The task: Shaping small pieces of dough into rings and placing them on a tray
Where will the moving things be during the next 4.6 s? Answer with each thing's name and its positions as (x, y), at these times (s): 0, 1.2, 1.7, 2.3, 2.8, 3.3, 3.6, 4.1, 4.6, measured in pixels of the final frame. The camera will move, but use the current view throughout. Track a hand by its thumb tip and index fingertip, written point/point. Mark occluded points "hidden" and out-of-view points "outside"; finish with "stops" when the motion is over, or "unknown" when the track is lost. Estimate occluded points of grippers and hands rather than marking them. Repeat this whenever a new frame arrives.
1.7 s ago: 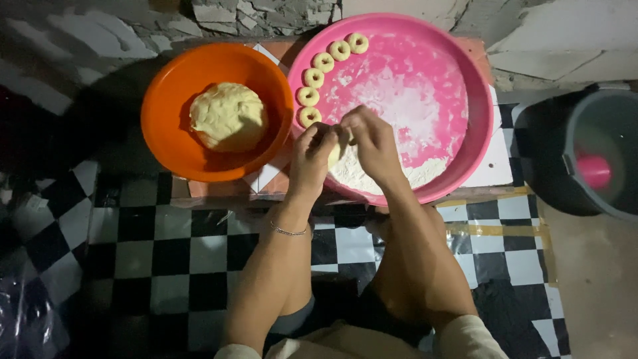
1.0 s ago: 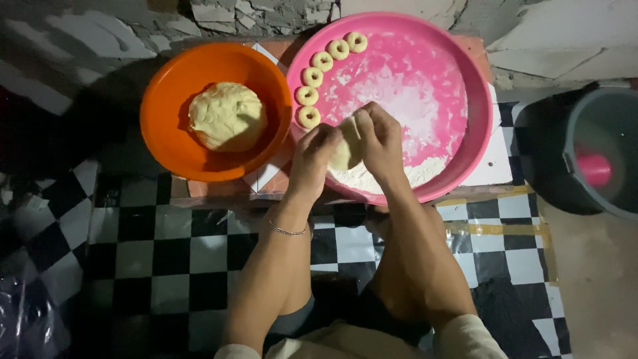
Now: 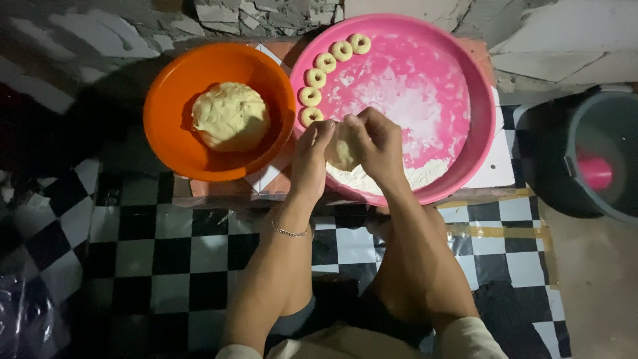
small pale dough piece: (342, 148) (343, 147) (347, 142) (338, 145) (341, 143) (336, 151) (334, 151) (341, 114) (317, 117)
left hand: (333, 122)/(335, 133) (339, 124)/(342, 138) (341, 124)/(338, 138) (332, 121)/(332, 130) (352, 135)/(344, 128) (327, 123)/(328, 127) (326, 124)/(324, 123) (313, 108)/(336, 122) (313, 113)/(309, 127)
right hand: (350, 116)/(350, 133) (350, 113)/(350, 129) (360, 109)/(356, 127) (342, 118)/(343, 131) (351, 113)/(349, 124) (344, 118)/(342, 130) (339, 120)/(336, 130) (335, 125)/(345, 124) (325, 136)/(328, 136)

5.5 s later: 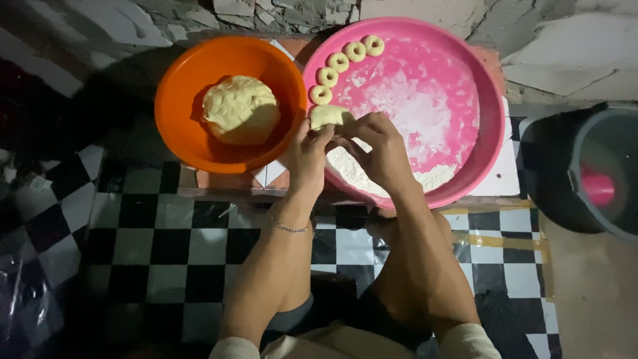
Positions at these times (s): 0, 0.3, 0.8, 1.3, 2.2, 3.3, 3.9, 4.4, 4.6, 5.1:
left hand: (331, 122)/(325, 116) (344, 123)/(331, 115) (342, 121)/(326, 114) (333, 116)/(326, 114) (333, 117)/(326, 112) (331, 114)/(324, 112) (335, 117)/(328, 116) (340, 112)/(333, 114) (345, 121)/(335, 117) (338, 113)/(330, 120)
right hand: (338, 136)/(341, 131) (341, 130)/(355, 122) (339, 133)/(346, 128) (342, 137)/(345, 127) (341, 134)/(343, 130) (336, 140)/(341, 128) (337, 131)/(346, 125) (345, 129)/(346, 127) (347, 123)/(356, 121) (340, 129)/(344, 130)

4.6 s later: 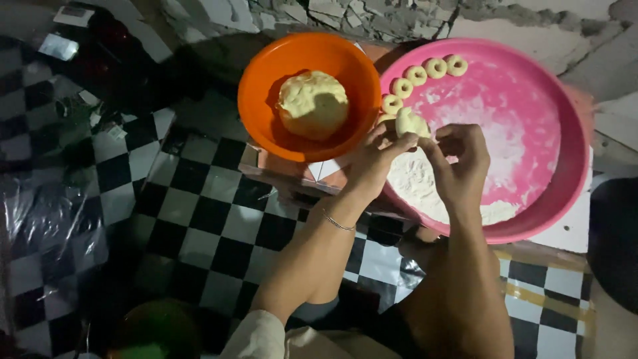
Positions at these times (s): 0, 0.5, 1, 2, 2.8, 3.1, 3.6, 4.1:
small pale dough piece: (412, 125) (400, 128) (406, 129) (416, 132) (413, 138) stops
right hand: (420, 137)/(429, 136) (411, 141)/(415, 143) (415, 155)/(421, 146) (413, 151)/(431, 142) (416, 148)/(426, 144) (412, 155)/(418, 152) (412, 156)/(421, 150) (420, 147)/(427, 145)

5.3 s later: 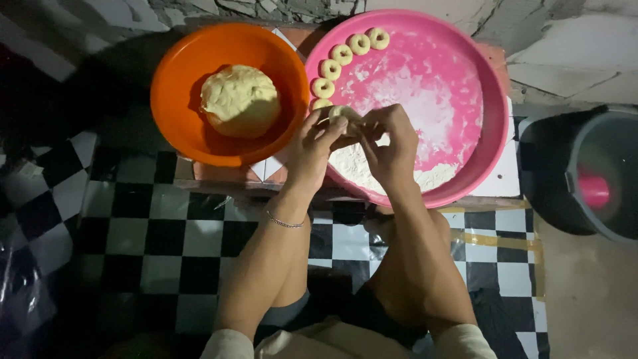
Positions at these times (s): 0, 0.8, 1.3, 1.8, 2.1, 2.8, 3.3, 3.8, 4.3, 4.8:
left hand: (338, 119)/(334, 111) (338, 117)/(331, 104) (354, 123)/(345, 106) (348, 119)/(342, 111) (345, 116)/(343, 112) (346, 119)/(334, 103) (349, 120)/(342, 102) (336, 111)/(337, 106) (351, 120)/(341, 100) (353, 119)/(345, 99)
right hand: (355, 121)/(361, 117) (348, 131)/(352, 121) (350, 127)/(360, 118) (347, 129)/(352, 124) (347, 127)/(350, 121) (343, 128)/(354, 121) (353, 125)/(357, 123) (347, 125)/(348, 116) (344, 126)/(357, 122) (348, 123)/(352, 119)

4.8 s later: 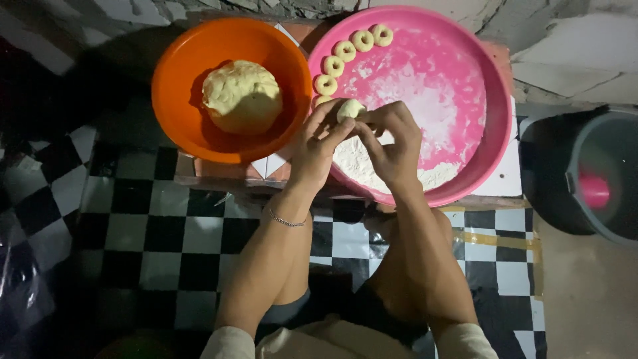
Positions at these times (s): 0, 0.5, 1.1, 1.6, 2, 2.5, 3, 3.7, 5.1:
left hand: (357, 117)/(349, 97) (351, 118)/(348, 104) (348, 116)/(343, 103) (347, 114)/(345, 101) (344, 113)/(338, 102) (350, 115)/(344, 100) (347, 114)/(338, 105) (350, 116)/(346, 104) (358, 119)/(355, 98)

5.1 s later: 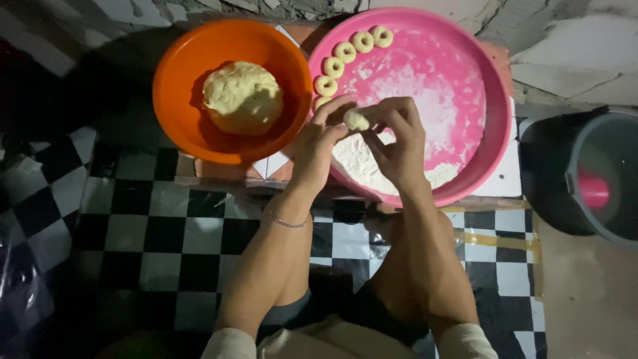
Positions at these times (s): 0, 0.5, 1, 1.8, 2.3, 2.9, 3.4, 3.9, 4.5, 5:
left hand: (357, 119)/(354, 98) (359, 127)/(353, 106) (359, 127)/(357, 111) (354, 125)/(340, 101) (354, 123)/(351, 110) (349, 122)/(337, 113) (363, 131)/(357, 121) (349, 122)/(344, 115) (344, 120)/(343, 106) (338, 117)/(338, 107)
right hand: (359, 122)/(364, 110) (355, 129)/(362, 109) (363, 125)/(367, 111) (354, 133)/(353, 121) (367, 126)/(362, 127) (371, 117)/(363, 124) (372, 117)/(371, 117) (373, 111)/(363, 108) (363, 125)/(363, 97) (358, 127)/(353, 107)

